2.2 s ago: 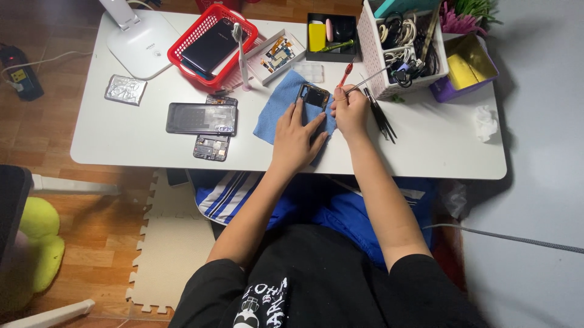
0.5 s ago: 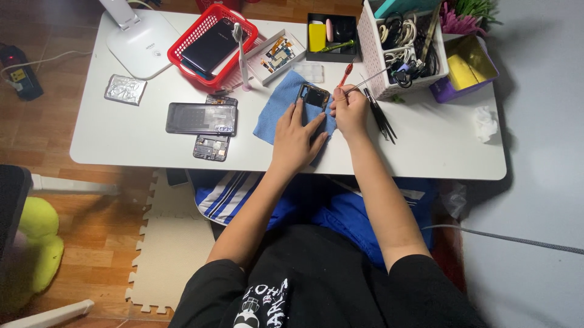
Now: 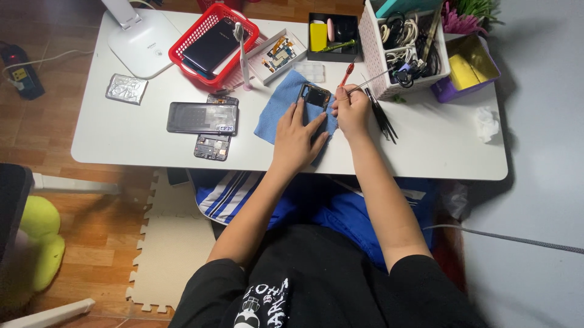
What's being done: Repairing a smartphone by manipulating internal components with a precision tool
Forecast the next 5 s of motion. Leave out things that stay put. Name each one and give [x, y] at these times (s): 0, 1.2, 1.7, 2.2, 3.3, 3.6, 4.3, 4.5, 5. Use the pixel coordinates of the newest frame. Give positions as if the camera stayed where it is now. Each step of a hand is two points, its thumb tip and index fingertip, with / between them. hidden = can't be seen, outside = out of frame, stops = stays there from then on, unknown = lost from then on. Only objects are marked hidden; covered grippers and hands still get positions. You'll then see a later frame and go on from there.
right hand: [339, 86]/[335, 97] [335, 87]/[337, 95] [335, 87]/[337, 95] [335, 87]/[335, 95] [331, 89]/[333, 97] [331, 89]/[332, 97] [337, 101]/[334, 95] stops

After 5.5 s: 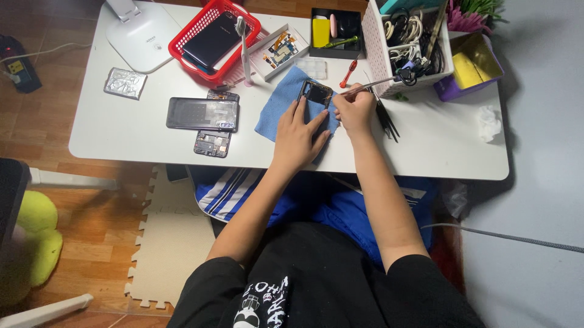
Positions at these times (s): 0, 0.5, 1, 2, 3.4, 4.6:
blue microfiber cloth: [291, 110] [291, 110] [291, 110] [301, 114] stops
left hand: [326, 132]/[325, 112] [326, 132]/[325, 111] [327, 131]/[325, 111] [329, 138]/[329, 123] stops
right hand: [339, 99]/[339, 100] [336, 98]/[339, 102] [338, 97]/[341, 103] [340, 95]/[341, 100] [349, 81]/[344, 89] [367, 81]/[366, 77]

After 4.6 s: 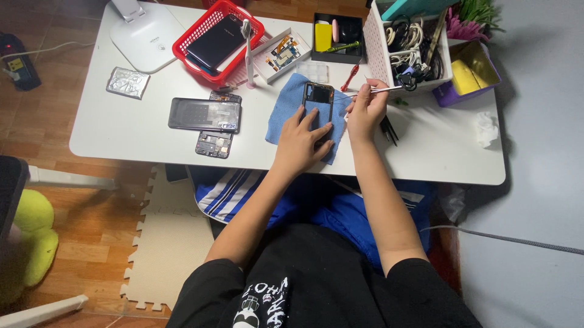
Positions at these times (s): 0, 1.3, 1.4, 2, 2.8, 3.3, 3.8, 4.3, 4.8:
right hand: [369, 85]/[368, 82] [371, 81]/[366, 83] [371, 81]/[366, 82] [370, 78]/[365, 79] [370, 77]/[364, 78] [361, 83]/[354, 87] [366, 88]/[351, 96] [358, 88]/[349, 95] [353, 88]/[346, 93]

